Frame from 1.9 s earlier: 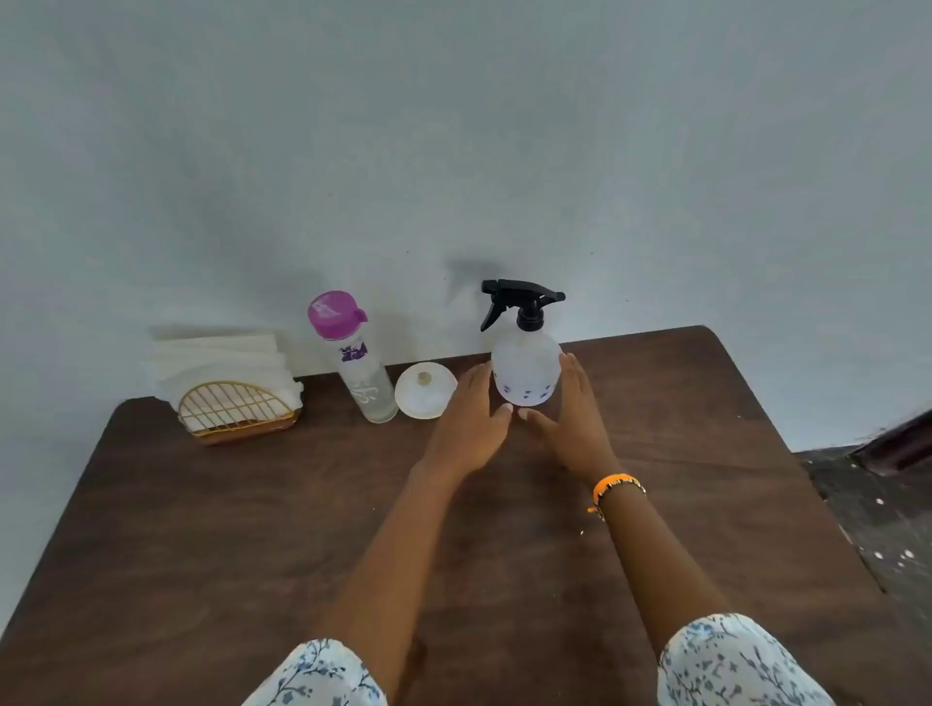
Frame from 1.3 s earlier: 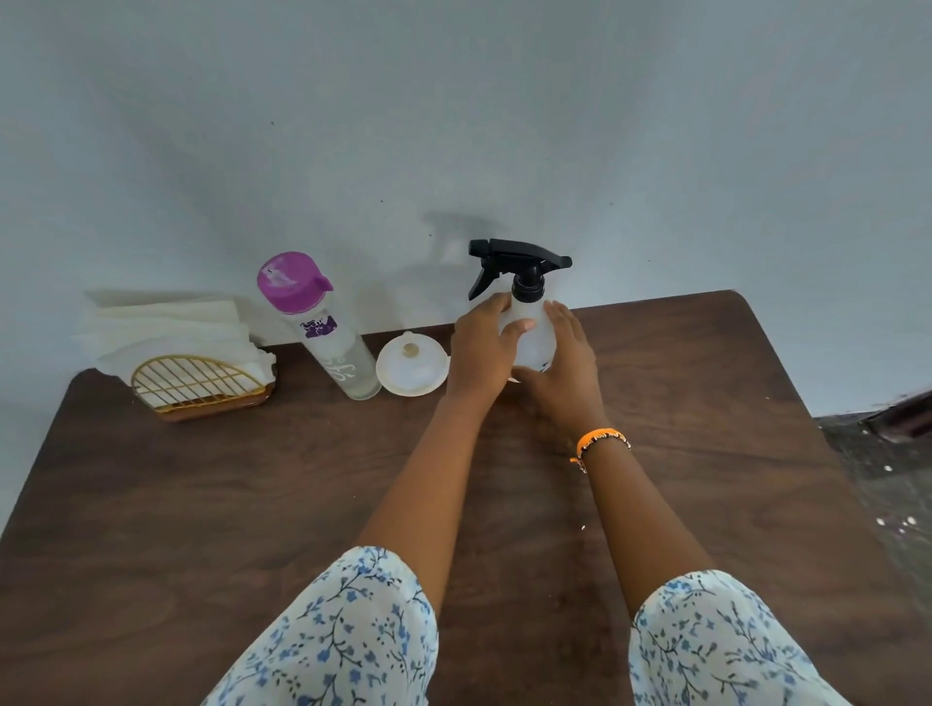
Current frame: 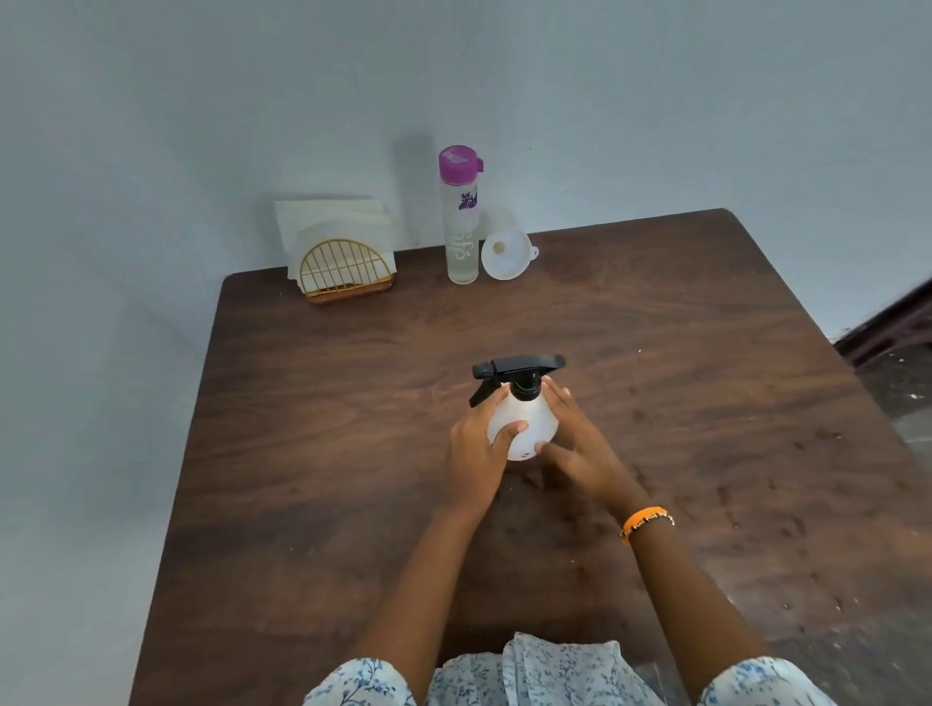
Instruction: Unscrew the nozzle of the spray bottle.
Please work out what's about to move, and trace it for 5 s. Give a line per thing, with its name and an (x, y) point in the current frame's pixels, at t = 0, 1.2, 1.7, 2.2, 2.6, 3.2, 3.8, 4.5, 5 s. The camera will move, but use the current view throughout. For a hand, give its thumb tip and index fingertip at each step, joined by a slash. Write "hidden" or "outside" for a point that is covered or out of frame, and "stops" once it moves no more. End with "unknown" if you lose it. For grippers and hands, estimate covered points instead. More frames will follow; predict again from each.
right hand: (529, 442)/(538, 381) (504, 388)/(517, 363) (508, 397)/(511, 371) (504, 391)/(532, 371) (526, 396)/(524, 371) (509, 398)/(522, 369) (504, 423)/(530, 373) (508, 393)/(523, 357) (508, 388)/(516, 363)

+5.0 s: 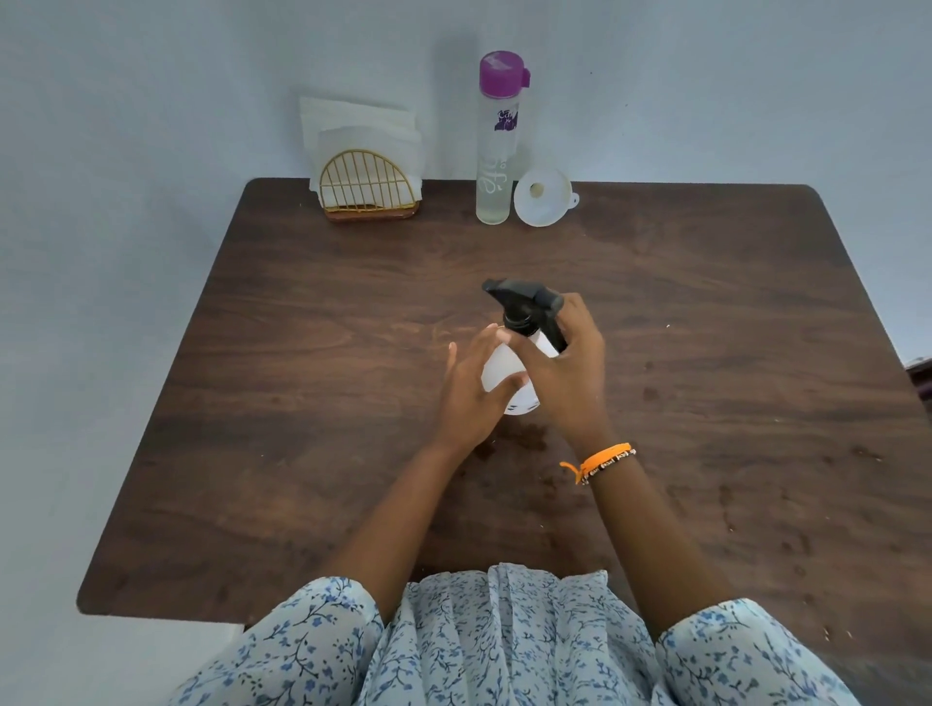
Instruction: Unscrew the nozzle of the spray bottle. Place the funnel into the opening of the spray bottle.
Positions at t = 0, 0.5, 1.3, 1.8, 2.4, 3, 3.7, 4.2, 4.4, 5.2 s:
black spray nozzle with tube: (524, 303) (646, 166) (772, 204) (607, 323) (588, 338) stops
white funnel: (543, 197) (543, 197) (543, 197) (543, 197) (543, 197) (543, 197) (541, 204) (539, 213) (552, 216) (562, 269)
left hand: (526, 367)/(512, 329) (527, 370)/(507, 326) (529, 370)/(503, 328) (527, 372)/(503, 328) (529, 373)/(504, 329) (480, 300)/(500, 286) (515, 221)/(519, 212) (488, 249)/(500, 237) (484, 277)/(492, 266) (531, 333)/(532, 300)
right hand: (503, 328)/(516, 300) (596, 210)/(595, 189) (722, 226)/(713, 217) (580, 344)/(587, 341) (582, 343)/(617, 336) (558, 247)/(561, 232) (564, 206)/(567, 194) (568, 205)/(558, 204) (572, 215)/(572, 197) (590, 255)/(575, 234)

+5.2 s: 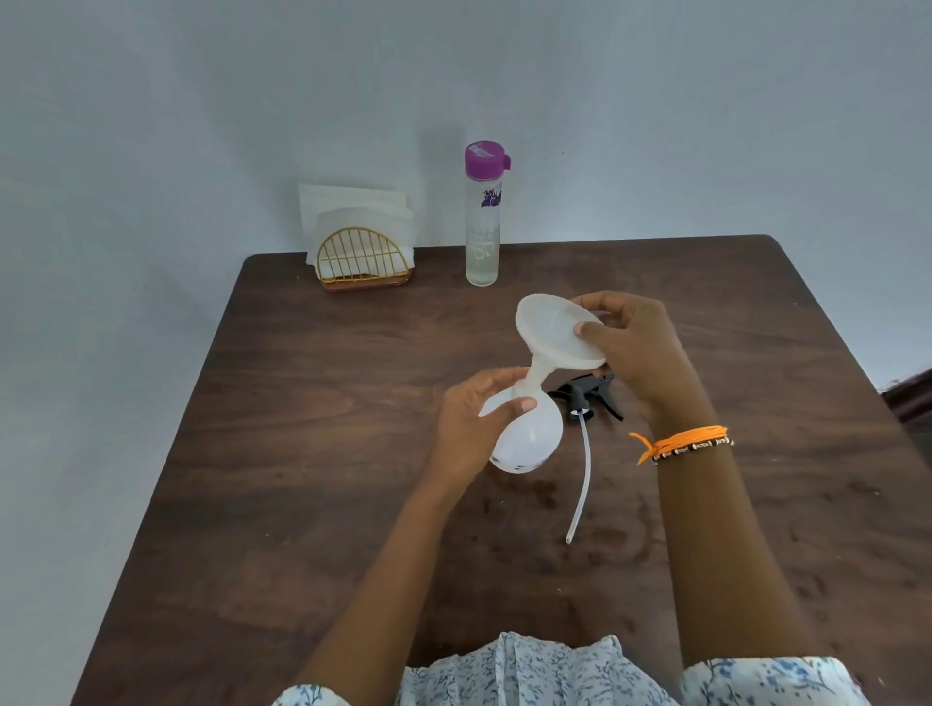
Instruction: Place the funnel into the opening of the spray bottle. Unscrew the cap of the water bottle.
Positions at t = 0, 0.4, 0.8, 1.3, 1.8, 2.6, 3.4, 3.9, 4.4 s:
white funnel: (558, 335) (528, 363) (531, 362) (546, 371) stops
clear water bottle: (484, 230) (484, 230) (484, 230) (484, 230) (484, 230) (499, 164) outside outside outside
purple bottle cap: (486, 160) (486, 160) (486, 160) (486, 160) (486, 160) (511, 60) outside outside outside
left hand: (534, 395)/(532, 365) (530, 396)/(527, 375) (527, 399)/(529, 377) (484, 337)/(490, 322) (476, 258)/(477, 246) (492, 230)/(466, 194) (576, 64)/outside (635, 56)/outside (606, 98)/(524, 26)
right hand: (583, 320)/(567, 301) (554, 334)/(535, 319) (551, 333)/(540, 326) (553, 287)/(537, 291) (480, 228)/(503, 193) (484, 150)/(500, 127) outside outside outside

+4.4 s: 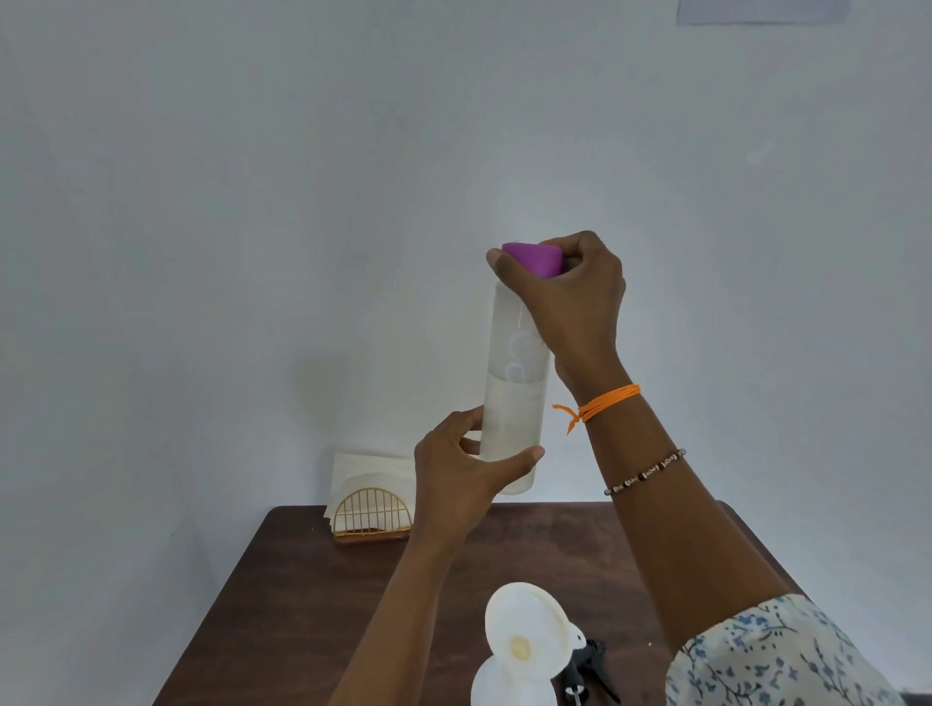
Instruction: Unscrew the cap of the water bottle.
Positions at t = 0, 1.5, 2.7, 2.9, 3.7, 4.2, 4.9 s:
clear water bottle: (515, 381) (523, 419) (529, 405) (529, 402) (527, 401) (519, 404) (518, 401)
purple bottle cap: (533, 259) (537, 299) (539, 286) (542, 281) (551, 280) (537, 285) (540, 276)
left hand: (539, 443)/(495, 403) (549, 484)/(523, 443) (562, 465)/(525, 422) (560, 461)/(523, 417) (553, 461)/(518, 418) stops
right hand: (488, 246)/(538, 245) (493, 319)/(502, 306) (529, 275)/(549, 253) (546, 278)/(557, 252) (529, 284)/(542, 259) (526, 288)/(531, 261) (499, 272)/(523, 258)

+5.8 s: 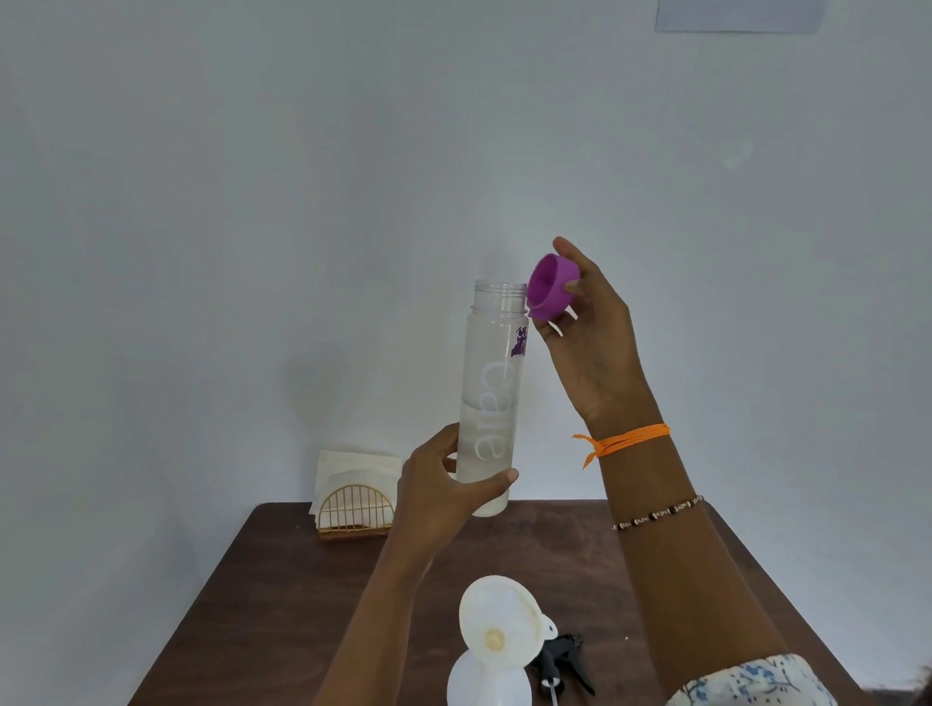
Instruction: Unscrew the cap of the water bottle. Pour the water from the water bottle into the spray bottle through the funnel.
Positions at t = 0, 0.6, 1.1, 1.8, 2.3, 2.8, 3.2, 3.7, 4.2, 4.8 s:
clear water bottle: (491, 396) (497, 410) (497, 430) (502, 436) (505, 440) (521, 442) (540, 464) (566, 545) (580, 598) (579, 599)
purple bottle cap: (552, 287) (579, 409) (619, 606) outside stops
left hand: (517, 465)/(482, 422) (523, 481)/(488, 439) (525, 506)/(495, 469) (527, 514)/(499, 476) (530, 516)/(496, 470) (539, 522)/(515, 475) (564, 575)/(524, 488) (533, 676)/(488, 558) (528, 659)/(481, 564) (530, 662)/(483, 570)
right hand: (559, 284)/(554, 244) (591, 408)/(584, 392) (600, 606)/(618, 587) outside/(606, 675) (520, 448)/(539, 411) (491, 433)/(525, 402) (508, 460)/(542, 423) (535, 542)/(558, 499) (550, 610)/(556, 550) (545, 629)/(547, 555)

